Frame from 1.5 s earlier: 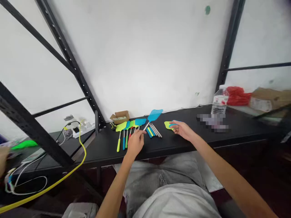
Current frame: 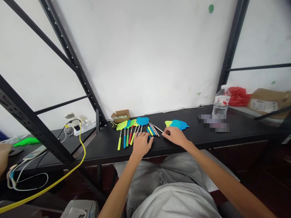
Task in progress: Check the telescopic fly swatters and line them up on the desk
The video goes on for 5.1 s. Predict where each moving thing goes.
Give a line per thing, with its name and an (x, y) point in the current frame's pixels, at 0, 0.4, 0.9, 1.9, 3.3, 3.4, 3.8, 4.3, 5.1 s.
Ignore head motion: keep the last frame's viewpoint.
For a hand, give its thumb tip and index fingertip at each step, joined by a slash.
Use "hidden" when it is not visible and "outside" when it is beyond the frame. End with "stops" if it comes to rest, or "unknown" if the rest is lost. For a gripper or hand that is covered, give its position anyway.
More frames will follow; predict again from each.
telescopic metal rod: (159, 129) (162, 129) (175, 119) (174, 124) (171, 124) (170, 125) (166, 131) (162, 127) (160, 130)
left hand: (152, 137)/(151, 137) (148, 138)/(149, 136) (144, 135)/(146, 131) (148, 137)/(152, 130) (149, 138)/(152, 134) (149, 138)/(153, 134) (154, 139)/(155, 134) (151, 136)/(151, 134) (152, 137)/(151, 134)
right hand: (164, 133)/(166, 135) (166, 133)/(168, 136) (171, 121)/(170, 123) (169, 123)/(167, 123) (167, 124)/(166, 126) (166, 125)/(164, 127) (162, 135)/(158, 134) (168, 123)/(167, 124) (165, 126)/(166, 129)

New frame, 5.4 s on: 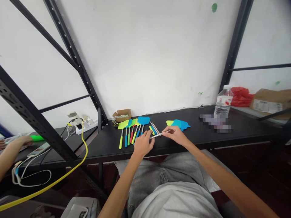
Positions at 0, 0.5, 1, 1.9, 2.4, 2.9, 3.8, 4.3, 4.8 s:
blue mesh swatter head: (181, 124) (181, 124) (181, 124) (177, 124) (177, 124) (186, 115) (176, 130) (175, 128) (174, 126)
right hand: (163, 133)/(163, 134) (164, 129)/(162, 129) (163, 133)/(162, 134) (175, 129)/(180, 116) (176, 128)/(179, 119) (189, 115)/(190, 119) (179, 124)/(177, 121) (178, 123)/(175, 121) (178, 123)/(176, 123)

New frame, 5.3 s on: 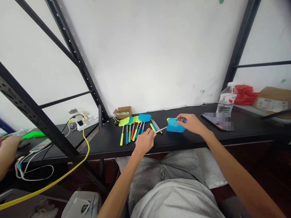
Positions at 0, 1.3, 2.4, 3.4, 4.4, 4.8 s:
blue mesh swatter head: (176, 125) (174, 118) stops
right hand: (178, 122)/(177, 121) (180, 117)/(183, 113) (179, 118)/(180, 117) (181, 119)/(181, 117) (179, 121)/(181, 119) (179, 120)/(181, 120)

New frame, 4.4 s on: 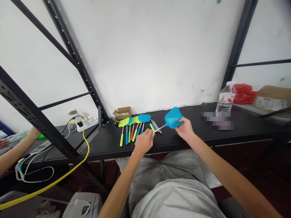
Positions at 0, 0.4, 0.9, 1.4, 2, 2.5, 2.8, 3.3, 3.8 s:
right hand: (179, 121)/(181, 119) (178, 120)/(180, 120) (178, 120)/(180, 119) (177, 120)/(179, 120) (176, 121)/(178, 121) (182, 112)/(178, 108) (192, 105)/(189, 101) (174, 115)/(174, 109) (174, 115)/(172, 112)

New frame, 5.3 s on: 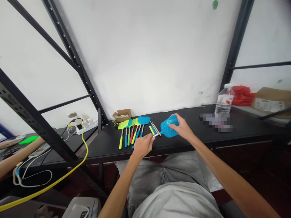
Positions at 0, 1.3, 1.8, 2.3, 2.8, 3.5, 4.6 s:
telescopic metal rod: (156, 135) (137, 128) (139, 129) stops
blue handle grip: (134, 147) hidden (137, 136) stops
blue mesh swatter head: (170, 126) (138, 120) stops
telescopic metal rod: (156, 128) (156, 128) (156, 128) (157, 128) (158, 129) (158, 128) (164, 121)
lime green handle grip: (152, 130) (152, 130) (152, 130) (152, 130) (151, 132) (154, 136) (155, 139)
left hand: (153, 139)/(152, 140) (138, 134)/(136, 132) (159, 142)/(157, 133) (156, 139)/(155, 134) (155, 139)/(155, 134) (149, 141)/(152, 138) (150, 141)/(152, 140)
right hand: (170, 125)/(170, 120) (177, 119)/(176, 118) (161, 137)/(156, 130) (161, 135)/(160, 133) (164, 134)/(166, 135) (163, 134)/(166, 133) (175, 124)/(175, 121)

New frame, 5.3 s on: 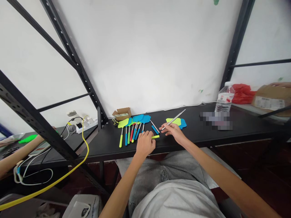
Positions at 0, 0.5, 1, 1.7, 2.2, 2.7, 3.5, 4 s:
telescopic metal rod: (174, 119) (171, 122) (173, 121) (173, 122) (179, 119) (180, 118) (174, 119) (172, 121)
lime green handle grip: (156, 137) (156, 136) (156, 133) (157, 133) (159, 130) (161, 130) (159, 132) (158, 132)
left hand: (151, 140)/(153, 139) (152, 138)/(154, 137) (152, 137)/(154, 135) (153, 137)/(156, 133) (154, 136)/(155, 132) (154, 136)/(154, 140) stops
right hand: (164, 124)/(162, 127) (161, 129)/(158, 132) (162, 128)/(160, 131) (161, 128)/(158, 130) (167, 122)/(165, 124) (169, 121)/(168, 124) (163, 125)/(161, 130) (160, 131)/(160, 134)

